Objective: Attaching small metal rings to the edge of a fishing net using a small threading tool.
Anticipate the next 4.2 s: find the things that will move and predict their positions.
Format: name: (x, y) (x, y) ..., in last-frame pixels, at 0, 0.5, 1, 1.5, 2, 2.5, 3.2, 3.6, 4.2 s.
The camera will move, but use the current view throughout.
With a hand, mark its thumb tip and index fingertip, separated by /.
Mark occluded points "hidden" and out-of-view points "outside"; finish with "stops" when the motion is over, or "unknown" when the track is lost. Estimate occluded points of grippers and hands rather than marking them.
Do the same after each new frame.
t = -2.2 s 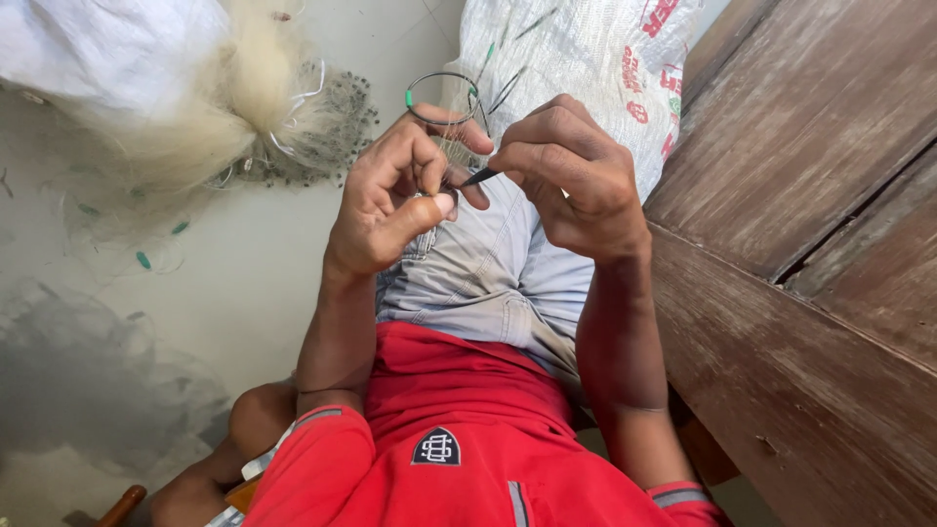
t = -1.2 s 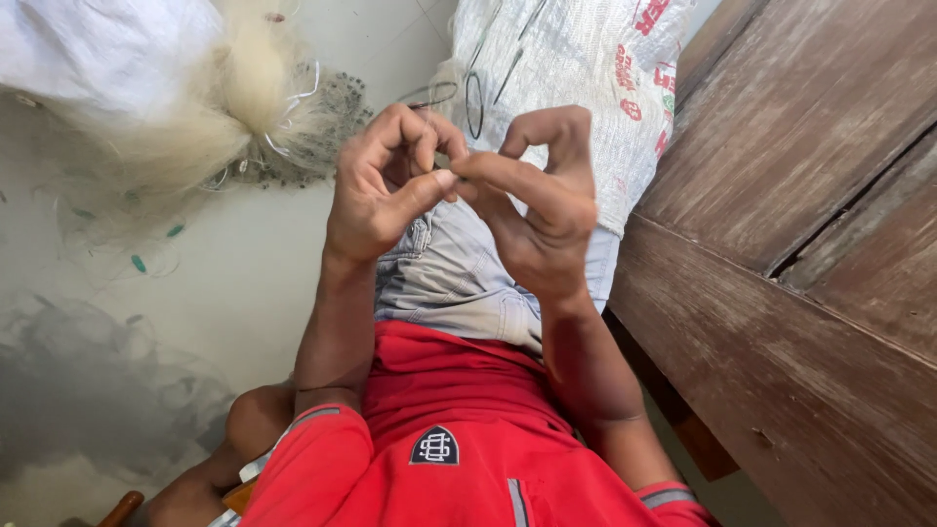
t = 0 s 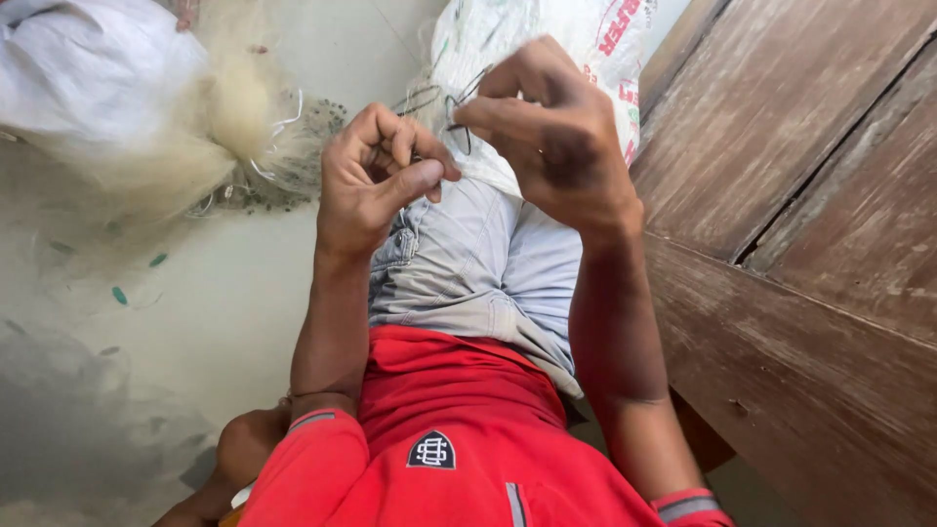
black netting needle: (457, 105) (461, 150) (482, 178) (547, 141) (509, 163) (528, 125) (567, 89) (597, 154) (592, 201)
left hand: (440, 164)/(397, 164) (440, 175)/(397, 175) (450, 172)/(407, 172) (461, 182)/(408, 177) (459, 182)/(412, 176) (468, 181)/(418, 173) (466, 182)/(418, 174) (469, 187)/(417, 177) (467, 179)/(427, 176)
right hand: (474, 104)/(461, 114) (470, 139)/(466, 140) (488, 191)/(472, 162) (579, 158)/(582, 142) (483, 184)/(491, 160) (489, 135)/(493, 150) (535, 102)/(525, 116) (564, 156)/(548, 162) (561, 210)/(547, 212)

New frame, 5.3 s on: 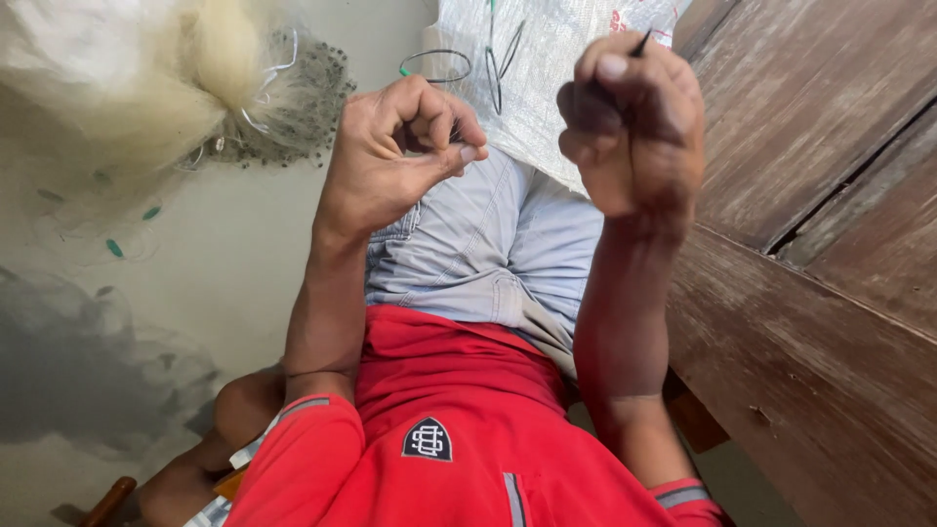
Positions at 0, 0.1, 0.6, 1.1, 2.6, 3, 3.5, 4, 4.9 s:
black netting needle: (637, 51) (626, 34) (619, 37) (621, 135) (559, 229) (578, 223) (614, 179) (573, 193) (623, 65)
translucent fishing net with metal rings: (442, 79) (439, 76) (433, 76) (437, 63) (459, 64) (454, 64) (448, 68) (418, 41) (432, 66)
left hand: (467, 152)/(434, 151) (469, 151)/(431, 147) (467, 144)/(426, 142) (455, 112)/(403, 119) (472, 116)/(421, 125) (468, 125)/(428, 134) (473, 128)/(437, 141) (436, 97)/(405, 117) (450, 120)/(421, 137)
right hand: (603, 66)/(590, 75) (594, 50)/(583, 63) (586, 57)/(589, 89) (588, 151)/(577, 164) (527, 241)/(515, 243) (548, 238)/(533, 242) (579, 198)/(570, 206) (546, 208)/(533, 212) (597, 85)/(592, 96)

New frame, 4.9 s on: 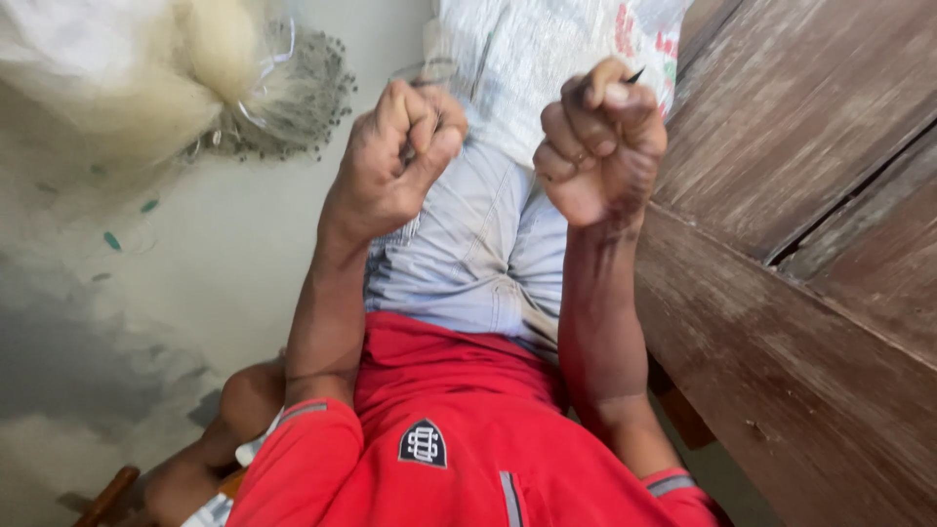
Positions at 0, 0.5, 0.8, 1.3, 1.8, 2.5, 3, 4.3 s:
black netting needle: (630, 81) (625, 118) (615, 102) (523, 111) (510, 130) (529, 140) (520, 165) (533, 183)
translucent fishing net with metal rings: (433, 79) (446, 74) (445, 81) (435, 46) (436, 80) (447, 79) (462, 102) (459, 98)
left hand: (452, 134)/(422, 151) (470, 144)/(415, 138) (458, 135)/(413, 137) (420, 88)/(414, 98) (401, 70)/(405, 97) (411, 70)/(408, 93) (432, 89)/(452, 97) (446, 143)/(438, 144)
right hand: (603, 100)/(597, 112) (598, 136)/(585, 140) (575, 113)/(558, 111) (501, 101)/(499, 116) (493, 130)/(487, 133) (497, 127)/(494, 122) (498, 152)/(491, 158) (509, 176)/(501, 164)

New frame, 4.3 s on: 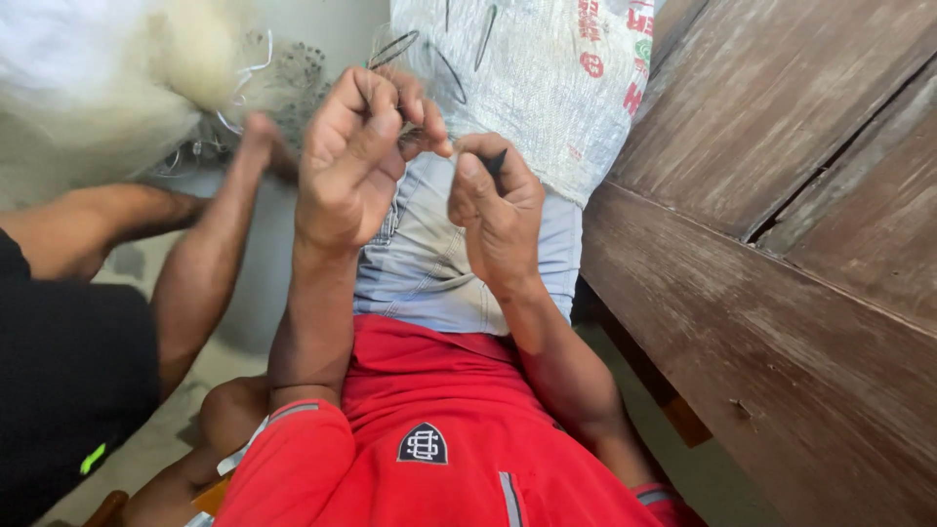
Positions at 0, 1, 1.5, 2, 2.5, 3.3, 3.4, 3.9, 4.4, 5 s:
black netting needle: (495, 164) (479, 233) (469, 158) (476, 200) (471, 173) (462, 125) (461, 132) (478, 129) (495, 126) (457, 122)
translucent fishing net with metal rings: (403, 69) (382, 50) (389, 58) (376, 59) (407, 53) (406, 62) (410, 64) (415, 65) (382, 64) (367, 52)
left hand: (392, 116)/(386, 119) (389, 114)/(385, 120) (375, 99)/(378, 112) (389, 121)/(377, 121) (434, 123)/(397, 117) (426, 125)/(395, 124) (432, 128)/(399, 126) (452, 132)/(420, 133) (417, 121)/(380, 127) (396, 114)/(357, 123)
right hand: (469, 157)/(463, 146) (446, 215)/(428, 204) (437, 145)/(432, 152) (447, 190)/(443, 184) (402, 280)/(383, 246) (470, 120)/(468, 107) (473, 124)/(469, 113) (453, 177)/(459, 162) (483, 123)/(465, 113) (513, 229)/(499, 226)

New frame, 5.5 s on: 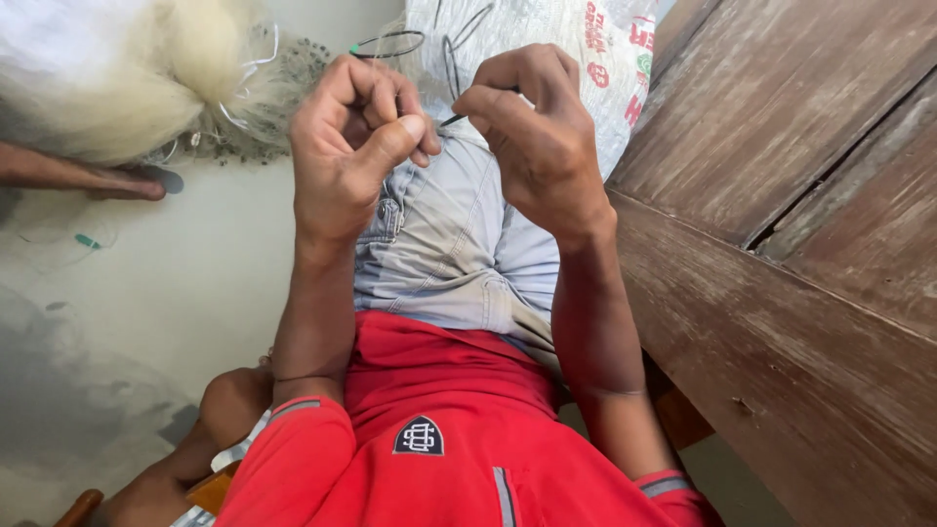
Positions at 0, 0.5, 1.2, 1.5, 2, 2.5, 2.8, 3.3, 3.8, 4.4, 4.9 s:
black netting needle: (457, 117) (454, 126) (493, 150) (507, 159) (535, 144) (570, 131) (580, 141) (626, 144) (571, 114) (492, 69) (428, 120)
translucent fishing net with metal rings: (395, 57) (401, 63) (404, 51) (392, 52) (387, 53) (382, 56) (391, 64) (394, 68) (374, 39) (379, 60) (361, 83)
left hand: (418, 117)/(382, 125) (423, 120)/(390, 126) (402, 117)/(392, 114) (408, 125)/(379, 118) (431, 123)/(376, 112) (427, 136)/(369, 131) (428, 140)/(368, 130) (429, 145)/(373, 138) (404, 114)/(358, 116) (404, 130)/(354, 133) (396, 146)/(346, 147)
right hand: (479, 99)/(462, 109) (463, 119)/(464, 109) (565, 207)/(570, 205) (475, 166)/(478, 147) (501, 150)/(490, 154) (543, 138)/(529, 149) (552, 148)/(534, 156) (591, 158)/(588, 167) (555, 103)/(546, 70) (483, 61)/(456, 79) (459, 72)/(435, 112)

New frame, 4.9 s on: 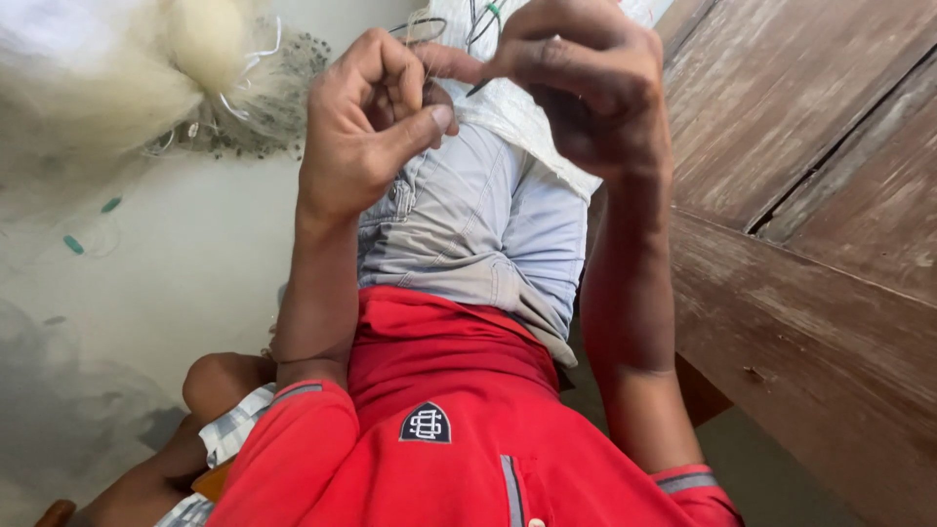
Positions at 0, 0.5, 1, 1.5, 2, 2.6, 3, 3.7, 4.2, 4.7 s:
black netting needle: (482, 83) (483, 94) (484, 103) (485, 111) (527, 115) (625, 99) (493, 110) (479, 144) (468, 164) (462, 204)
translucent fishing net with metal rings: (422, 44) (440, 34) (447, 33) (448, 20) (427, 11) outside (402, 5) (395, 8) (382, 12) (373, 41)
left hand: (448, 109)/(403, 107) (445, 95)/(406, 88) (463, 101)/(407, 94) (469, 100)/(415, 97) (440, 76)/(398, 84) (417, 56)/(373, 67) (413, 57)/(370, 68) (401, 51)/(354, 63) (394, 58)/(346, 63) (386, 93)/(344, 99)
right hand: (515, 37)/(490, 76) (443, 84)/(455, 73) (400, 304)/(370, 294) (490, 121)/(501, 92) (542, 113)/(546, 65) (654, 79)/(647, 62) (457, 91)/(463, 79) (446, 120)/(443, 115) (436, 142)/(433, 134) (438, 178)/(428, 178)

